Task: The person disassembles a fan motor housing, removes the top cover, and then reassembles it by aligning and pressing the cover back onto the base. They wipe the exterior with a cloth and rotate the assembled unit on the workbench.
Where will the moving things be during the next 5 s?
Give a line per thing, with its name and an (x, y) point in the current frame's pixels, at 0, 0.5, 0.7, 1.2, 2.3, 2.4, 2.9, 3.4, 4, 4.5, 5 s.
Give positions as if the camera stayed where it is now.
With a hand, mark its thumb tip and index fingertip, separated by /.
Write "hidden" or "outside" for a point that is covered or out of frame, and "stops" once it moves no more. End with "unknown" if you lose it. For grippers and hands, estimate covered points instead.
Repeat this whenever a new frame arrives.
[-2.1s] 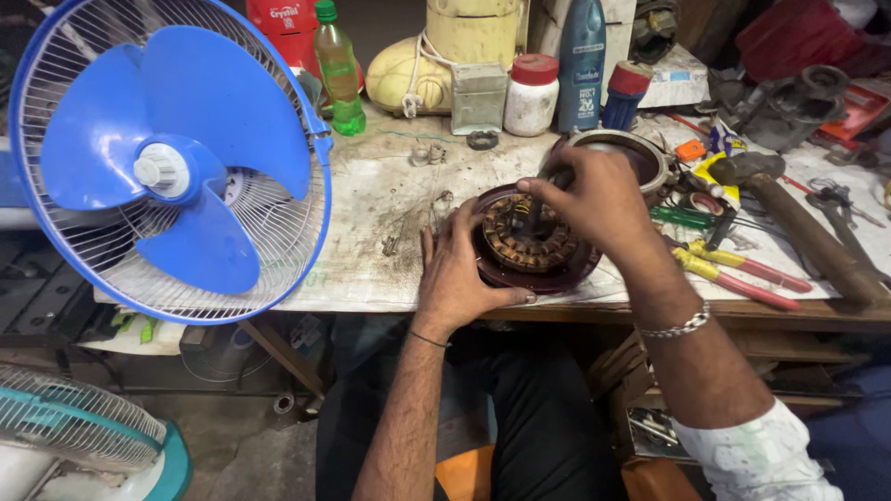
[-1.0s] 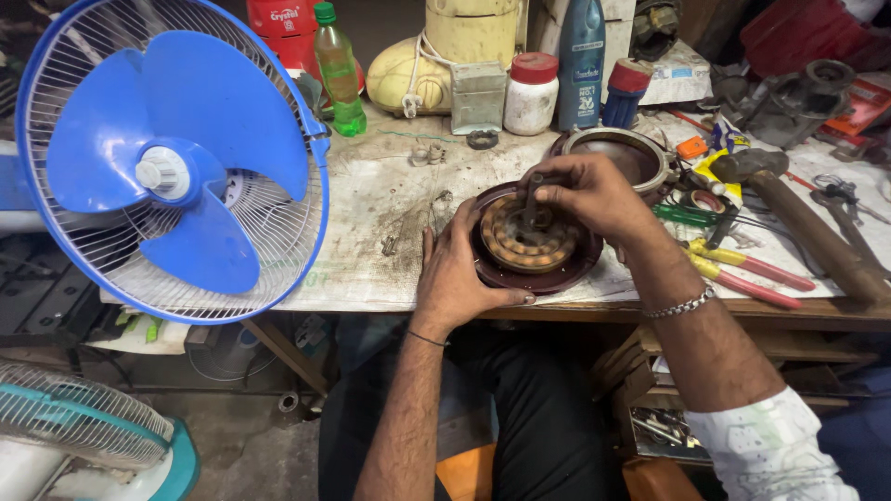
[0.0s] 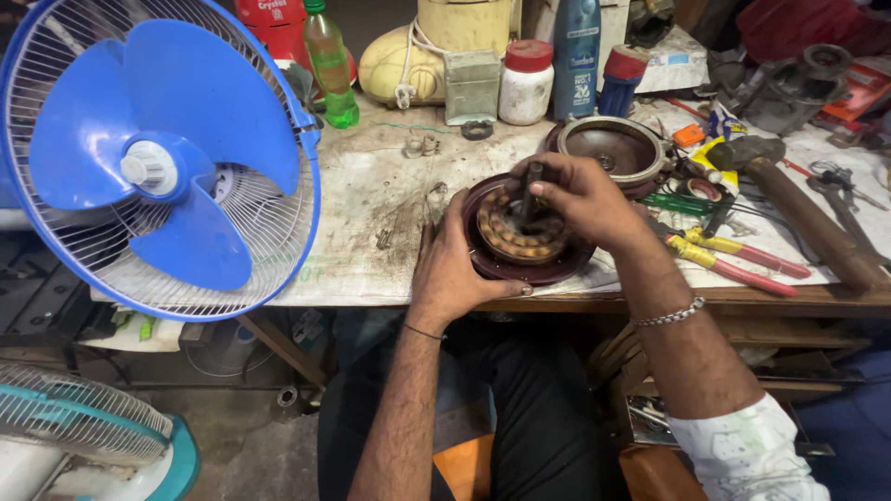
left hand: (522, 288)/(461, 187) (523, 289)/(457, 189) (522, 288)/(459, 189) (524, 291)/(457, 192) (533, 286)/(470, 216) (533, 285)/(472, 216) (531, 283)/(473, 219) (530, 283)/(472, 222) (532, 281)/(472, 218) (529, 284)/(469, 231) (529, 284)/(470, 232)
right hand: (525, 189)/(513, 174) (513, 189)/(511, 171) (518, 192)/(552, 178) (528, 196)/(560, 181) (516, 187)/(550, 154) (523, 200)/(521, 161) (525, 194)/(520, 160) (526, 187)/(540, 155) (522, 196)/(524, 155) (514, 188)/(530, 159) (525, 195)/(556, 168)

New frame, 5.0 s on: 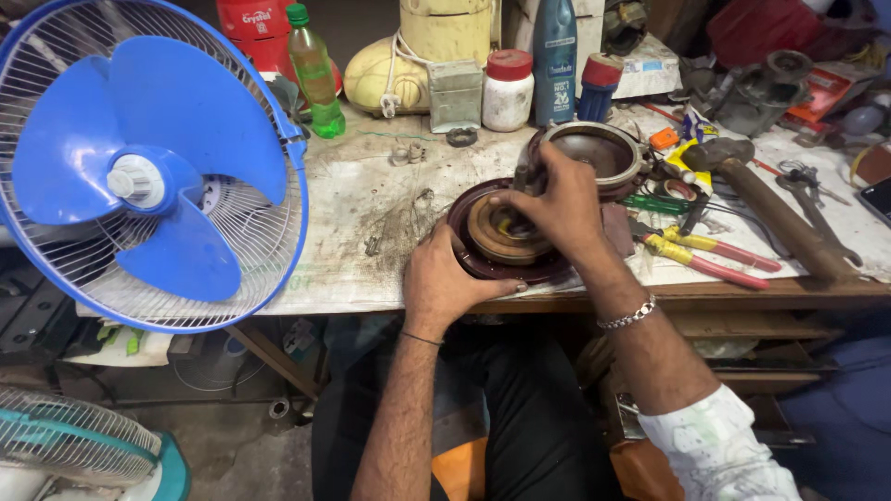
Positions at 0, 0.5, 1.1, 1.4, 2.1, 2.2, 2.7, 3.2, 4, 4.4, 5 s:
maroon motor cover with metal ring: (589, 157) (589, 157) (589, 157) (589, 157) (589, 157) (589, 157) (585, 156) (582, 149) (647, 104) (669, 120) (654, 121)
left hand: (516, 286)/(457, 237) (519, 283)/(457, 223) (520, 283)/(458, 222) (516, 284)/(457, 228) (519, 284)/(460, 221) (514, 284)/(457, 233) (507, 276)/(458, 229) (502, 280)/(452, 206) (493, 287)/(440, 209) stops
right hand: (510, 200)/(540, 173) (491, 208)/(493, 165) (503, 196)/(510, 164) (510, 196)/(501, 156) (506, 190)/(515, 162) (504, 191)/(538, 177) (578, 197)/(577, 165) (592, 183)/(584, 149) (683, 124)/(688, 106) (718, 150)/(706, 132) (719, 150)/(694, 131)

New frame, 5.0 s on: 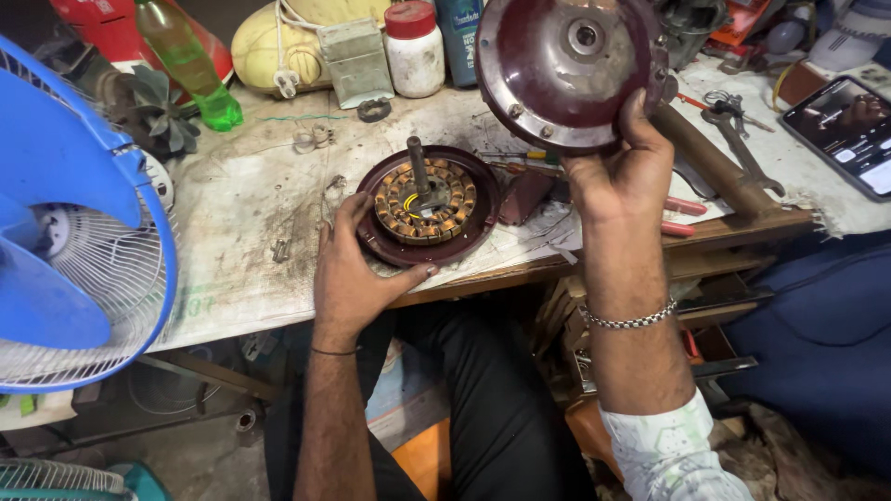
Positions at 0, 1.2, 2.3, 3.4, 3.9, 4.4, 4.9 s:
copper-wound stator with shaft: (425, 199) (425, 199) (415, 219) (320, 162) (294, 160) stops
maroon motor housing base: (427, 206) (427, 206) (420, 227) (322, 170) (293, 171) stops
maroon motor cover with metal ring: (574, 67) (532, 92) (438, 135) (592, 85) (443, 156) (383, 199) (399, 186)
folded reddish-brown sandpaper: (525, 196) (525, 196) (525, 196) (525, 196) (525, 196) (525, 196) (522, 152)
left hand: (429, 269)/(359, 193) (366, 232)/(334, 196) (365, 232)/(330, 196) (261, 180)/(254, 178) (260, 156)/(246, 169) (405, 135)/(390, 105) (423, 144)/(420, 91)
right hand: (642, 91)/(618, 72) (612, 106)/(578, 96) (524, 129)/(498, 120) (620, 102)/(628, 68) (430, 204)/(462, 164) (449, 225)/(437, 195) (524, 164)/(525, 129)

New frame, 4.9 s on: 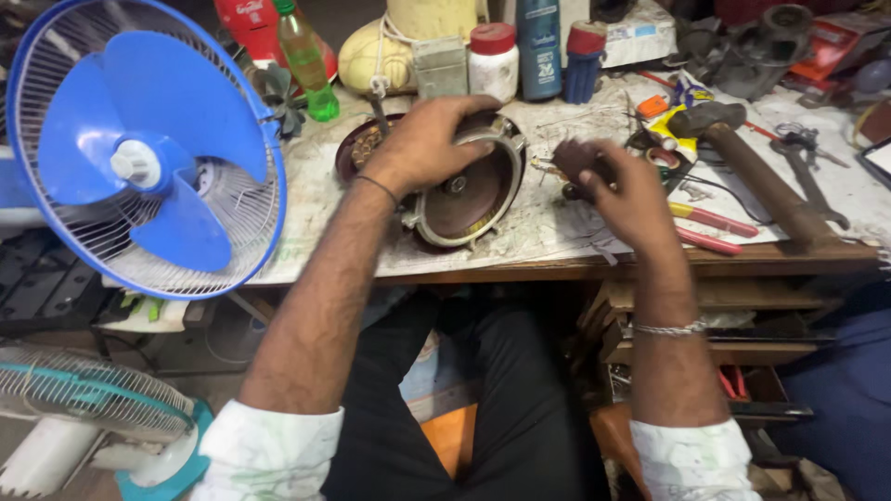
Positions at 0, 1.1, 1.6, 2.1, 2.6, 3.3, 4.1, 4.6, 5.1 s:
maroon motor cover with metal ring: (464, 181) (484, 181) (478, 181) (480, 184) (488, 182) (475, 181) stops
folded reddish-brown sandpaper: (581, 163) (485, 237) (490, 232) (501, 231) (469, 254) (469, 243) (472, 229) (464, 230) (476, 227)
left hand: (490, 147)/(494, 101) (519, 123)/(517, 97) (501, 127)/(504, 98) (510, 135)/(508, 101) (514, 139)/(510, 107) (501, 136)/(497, 102) (501, 145)/(503, 112) (495, 135)/(495, 107) (502, 137)/(503, 106)
right hand: (583, 177)/(588, 145) (478, 249)/(474, 228) (497, 237)/(498, 222) (500, 249)/(508, 210) (492, 279)/(482, 243) (461, 257)/(469, 225) (469, 230)/(476, 219) (472, 231)/(472, 215) (476, 237)/(477, 221)

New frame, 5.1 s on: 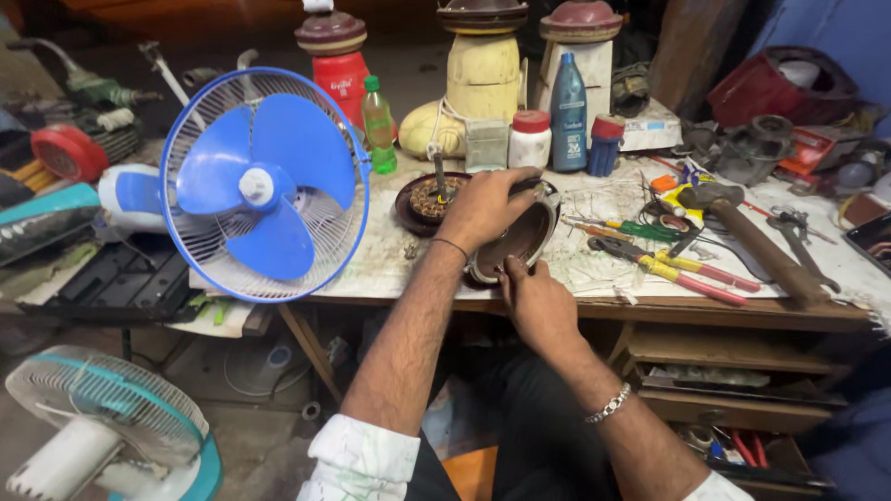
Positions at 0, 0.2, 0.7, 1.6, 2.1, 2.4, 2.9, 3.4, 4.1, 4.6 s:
folded reddish-brown sandpaper: (507, 271) (512, 276) (504, 277) (511, 280) (502, 281) (513, 277) (540, 254) (519, 269) (529, 267) (534, 269)
left hand: (536, 196)/(537, 173) (540, 192)/(538, 172) (542, 193)/(541, 171) (548, 197)/(550, 172) (544, 196)/(546, 171) (547, 199)/(548, 173) (533, 202)/(528, 159) (538, 213)/(556, 174) stops
right hand: (504, 283)/(505, 270) (501, 279)/(501, 263) (498, 279)/(498, 266) (506, 289)/(510, 264) (502, 290)/(506, 269) (510, 288)/(517, 267) (525, 275)/(539, 247) (515, 282)/(519, 264) (523, 287)/(525, 266) (532, 292)/(527, 267)

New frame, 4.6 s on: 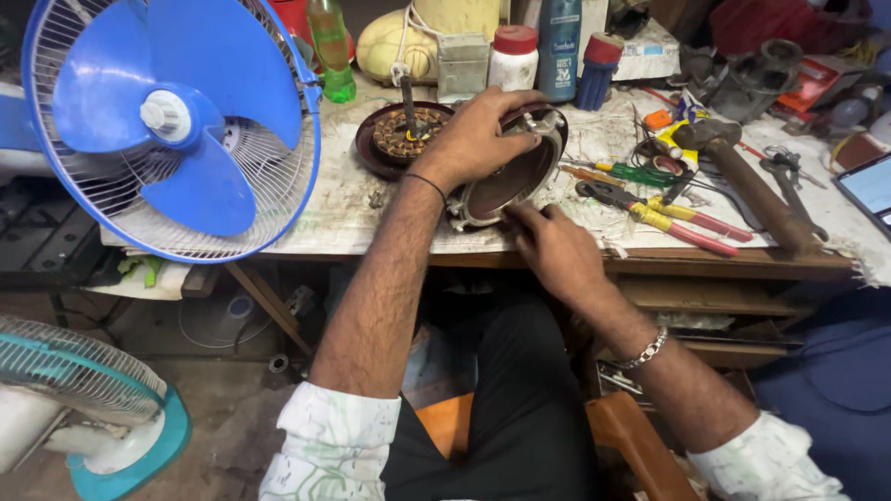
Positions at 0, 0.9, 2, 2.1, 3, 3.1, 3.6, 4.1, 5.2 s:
folded reddish-brown sandpaper: (512, 216) (541, 216) (521, 217) (525, 217) (489, 222) (510, 208) (510, 208) (507, 208) (480, 222)
right hand: (510, 241)/(505, 213) (539, 224)/(545, 201) (524, 210)/(512, 205) (521, 210)/(516, 210) (490, 231)/(484, 208) (499, 232)/(498, 204) (502, 228)/(498, 206) (499, 231)/(495, 210) (481, 233)/(477, 210)

